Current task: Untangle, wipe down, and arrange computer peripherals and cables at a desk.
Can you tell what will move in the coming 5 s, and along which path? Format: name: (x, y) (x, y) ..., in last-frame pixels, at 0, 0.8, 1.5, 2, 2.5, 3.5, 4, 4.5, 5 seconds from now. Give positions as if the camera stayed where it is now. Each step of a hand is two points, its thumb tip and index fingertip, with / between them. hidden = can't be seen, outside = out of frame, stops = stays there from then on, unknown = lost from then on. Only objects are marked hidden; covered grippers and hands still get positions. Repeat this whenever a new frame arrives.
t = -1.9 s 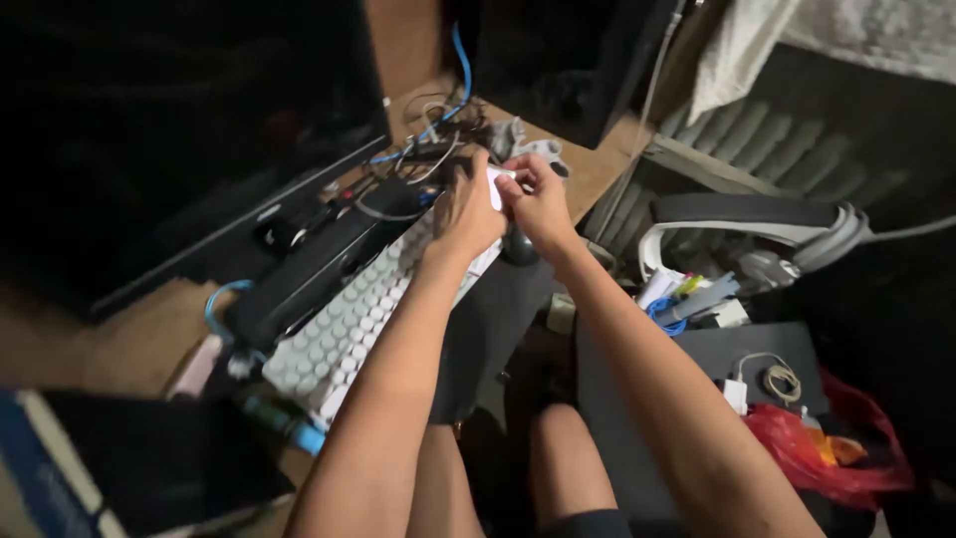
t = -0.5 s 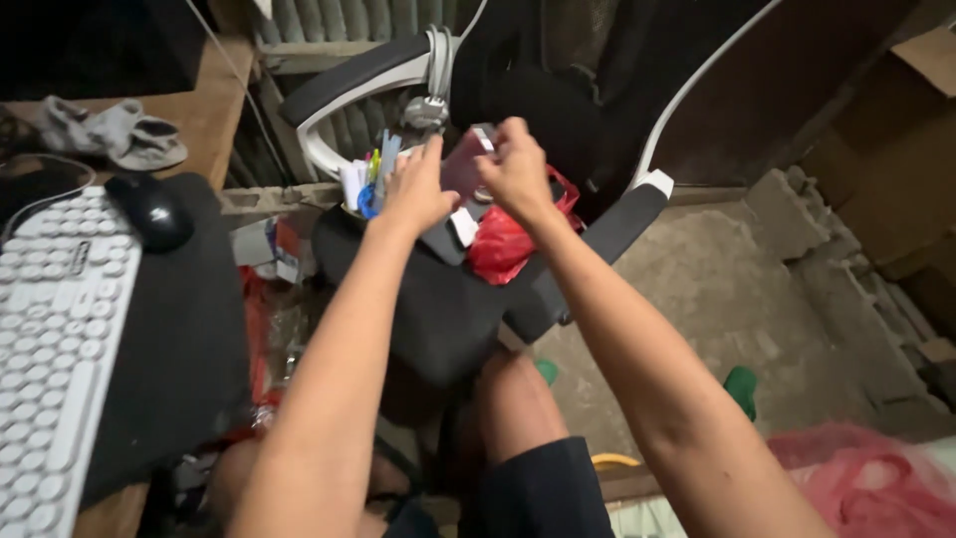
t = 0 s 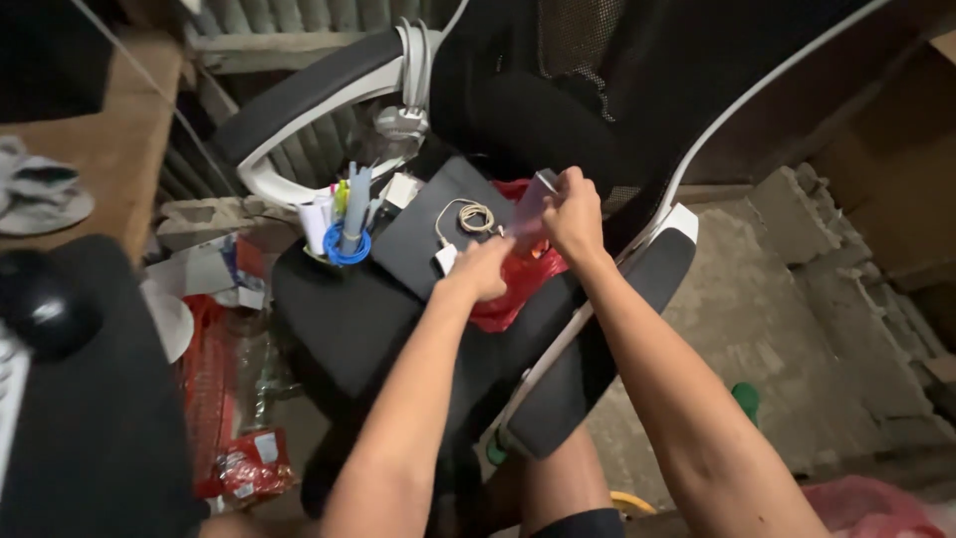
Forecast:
small clear pink plastic case: (533, 206) (496, 237) (484, 238) stops
crumpled grey cloth: (36, 188) (36, 188) (36, 188) (36, 188) (36, 188) outside outside stops
red plastic bag: (515, 276) (504, 264) (488, 258) stops
left hand: (496, 279)/(509, 239) (470, 256)/(469, 246) (248, 294)/(210, 252) outside outside outside outside outside outside
right hand: (549, 198)/(560, 184) (513, 252)/(510, 250) (325, 287)/(318, 274) (3, 387)/outside outside outside outside outside outside

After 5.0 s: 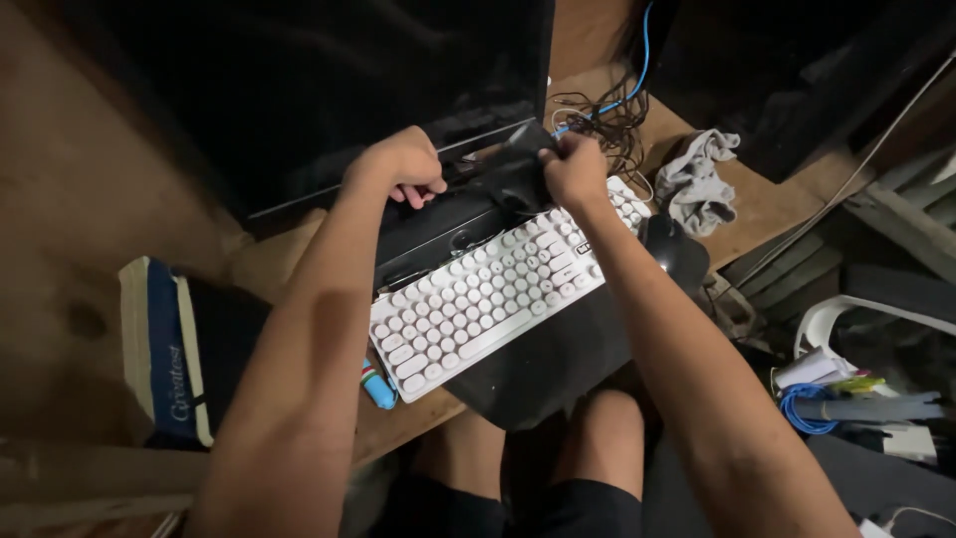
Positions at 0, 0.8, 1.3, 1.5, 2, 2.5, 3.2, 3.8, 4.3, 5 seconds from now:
black face mask: (517, 167) (574, 160) (735, 206) (820, 261) (910, 305) (906, 290) (904, 292) (900, 282) (920, 299) outside
left hand: (440, 189)/(433, 193) (559, 163)/(563, 156) (713, 191)/(728, 181) (816, 186)/(818, 213) (886, 299)/(892, 283) (878, 292)/(886, 274) (900, 293)/(913, 279) (901, 283)/(897, 273) (921, 309)/(926, 296) outside
right hand: (542, 152)/(555, 157) (590, 182)/(585, 176) (772, 232)/(771, 206) (852, 279)/(843, 265) outside outside (920, 304)/(905, 302) (915, 304)/(910, 303) (934, 325)/(936, 315) outside

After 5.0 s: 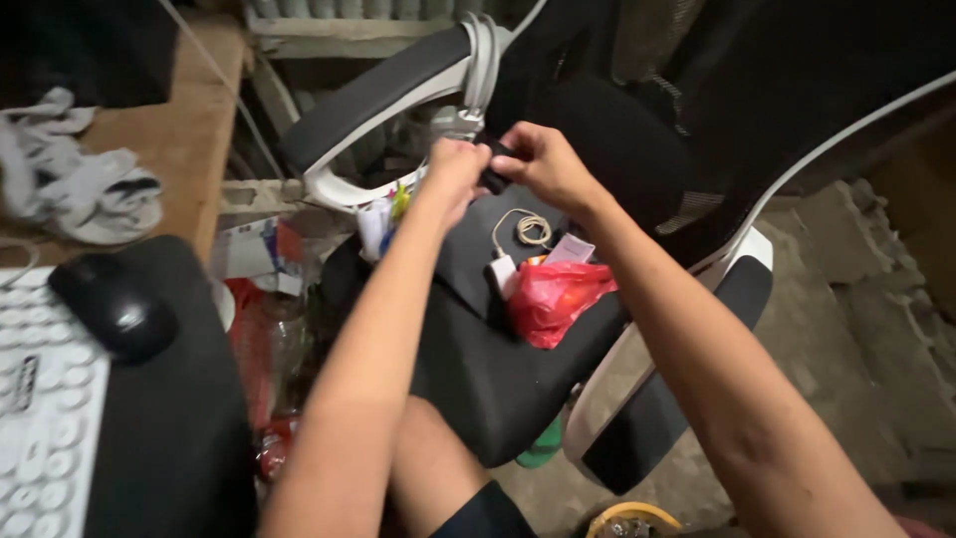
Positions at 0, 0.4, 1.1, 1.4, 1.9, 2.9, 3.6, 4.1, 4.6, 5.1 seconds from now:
black face mask: (493, 164) (570, 224) hidden hidden hidden hidden hidden hidden hidden hidden
red plastic bag: (559, 294) (568, 276) (598, 289) stops
left hand: (488, 145)/(486, 155) (558, 241)/(561, 218) (563, 255)/(549, 218) (502, 226)/(488, 182) (173, 260)/(156, 233) outside outside outside outside outside
right hand: (494, 164)/(502, 157) (584, 217)/(572, 203) (572, 240)/(571, 234) (529, 216)/(511, 209) (215, 232)/(211, 221) outside outside outside outside outside

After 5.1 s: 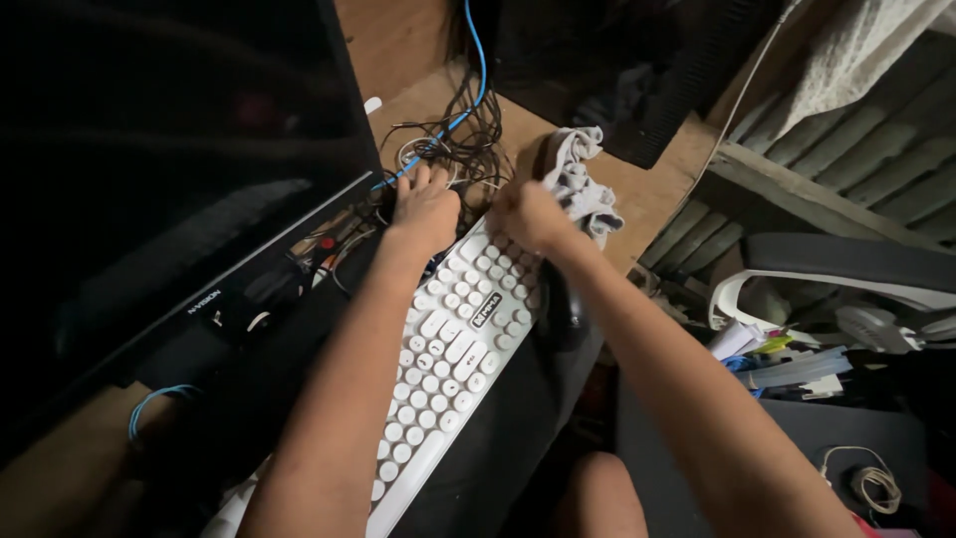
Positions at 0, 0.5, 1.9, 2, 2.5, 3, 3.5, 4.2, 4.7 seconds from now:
white round-key keyboard: (411, 374) (411, 374) (411, 374) (411, 374) (411, 374) (411, 374) (411, 374) (415, 406) (414, 394)
black computer mouse: (562, 306) (562, 306) (562, 306) (562, 306) (566, 311) (569, 285) (576, 288) (600, 263) (600, 263)
tangled black and white cables: (456, 149) (454, 157) (454, 150) (453, 155) (461, 158) (452, 161) (440, 157) (476, 193) (476, 193)
left hand: (441, 219)/(447, 209) (440, 211)/(442, 206) (486, 221)/(489, 214) (513, 240)/(506, 234) (499, 240)/(505, 230) (489, 247)/(494, 229) (469, 240)/(469, 220) (458, 287)/(449, 268) (417, 295)/(405, 286)
right hand: (493, 217)/(503, 219) (486, 228)/(488, 239) (528, 168)/(524, 179) (541, 166)/(538, 176) (532, 276)/(565, 257) (531, 234)/(553, 221) (548, 284)/(564, 255) (508, 311)/(527, 285) (511, 327)/(515, 349)

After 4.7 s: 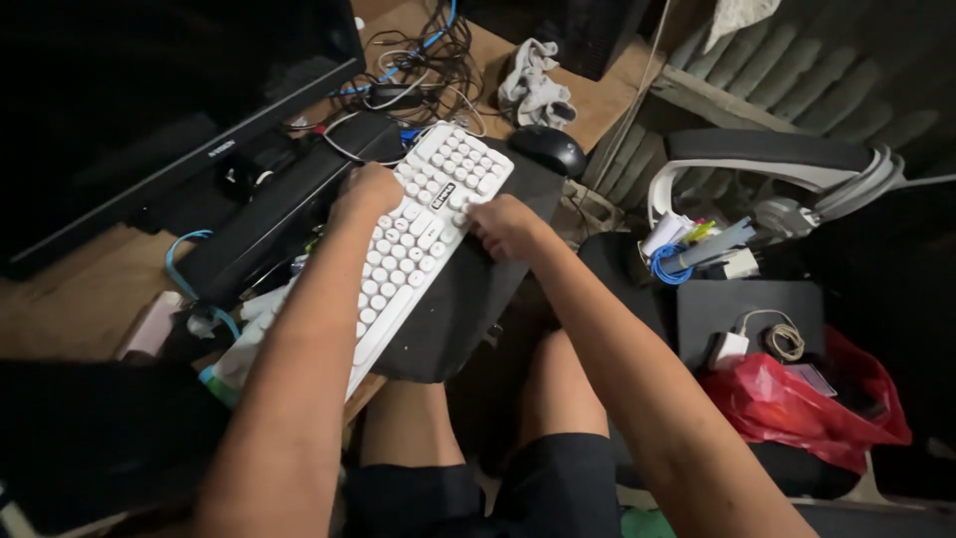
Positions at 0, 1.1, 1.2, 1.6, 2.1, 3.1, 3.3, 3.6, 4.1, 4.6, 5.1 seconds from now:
white round-key keyboard: (385, 262) (245, 175) (215, 161) (177, 172) (161, 175) (224, 177) stops
handful of small keyboard switches: hidden (380, 220) (372, 220) hidden hidden (486, 177) (488, 173) (489, 173) (488, 179) (497, 183) (494, 184)
left hand: (387, 183)/(377, 180) (298, 69)/(307, 53) (280, 59)/(292, 43) (232, 69)/(234, 55) (238, 96)/(217, 71) (451, 164)/(448, 164) (451, 159)/(447, 161) (465, 137)/(464, 137) (488, 153)/(491, 155) (470, 163)/(472, 151) (481, 153)/(484, 155)
right hand: (467, 205)/(471, 223) (379, 175)/(386, 179) (358, 178)/(352, 182) (311, 176)/(299, 180) (296, 195)/(285, 191) (548, 160)/(486, 150) (556, 163)/(486, 147) (556, 165)/(486, 148) (555, 166)/(484, 151) (562, 172)/(494, 152) (557, 165)/(489, 155)

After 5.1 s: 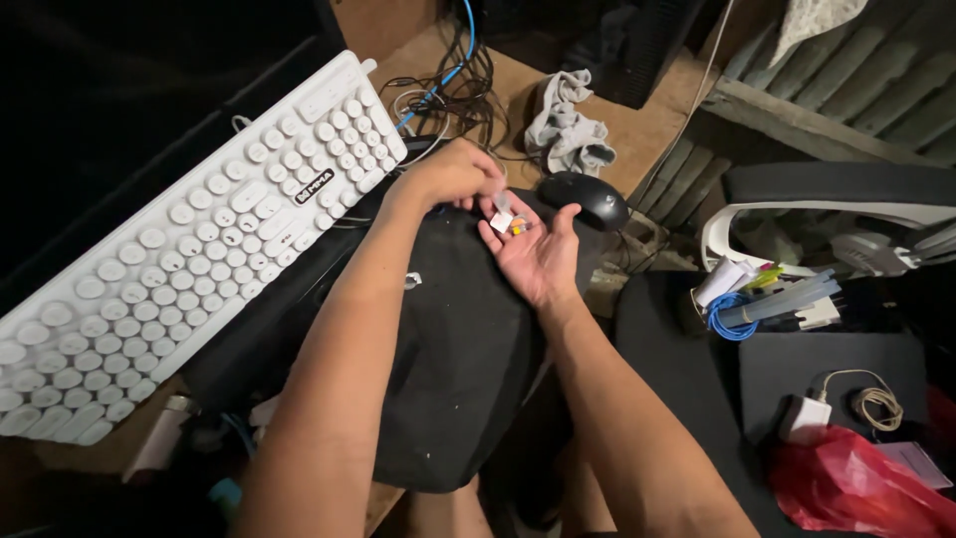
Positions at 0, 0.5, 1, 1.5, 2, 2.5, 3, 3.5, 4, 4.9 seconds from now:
handful of small keyboard switches: (508, 223) (510, 232) (513, 230) (512, 236) (510, 231) (533, 228) (747, 276) (863, 363) (864, 350) (848, 358)
left hand: (493, 188)/(497, 189) (461, 187)/(475, 167) (460, 196)/(467, 191) (464, 188)/(468, 176) (511, 191)/(512, 181) (555, 180)/(553, 195) (760, 250)/(752, 246) (886, 323)/(884, 316) (858, 355)/(842, 328) (822, 339)/(821, 329)
right hand: (581, 200)/(501, 190) (575, 203)/(507, 194) (582, 204)/(508, 195) (585, 206)/(507, 195) (584, 201)/(504, 190) (566, 199)/(524, 191) (767, 240)/(745, 245) (886, 333)/(863, 339) (895, 331)/(868, 328) (861, 334)/(845, 336)

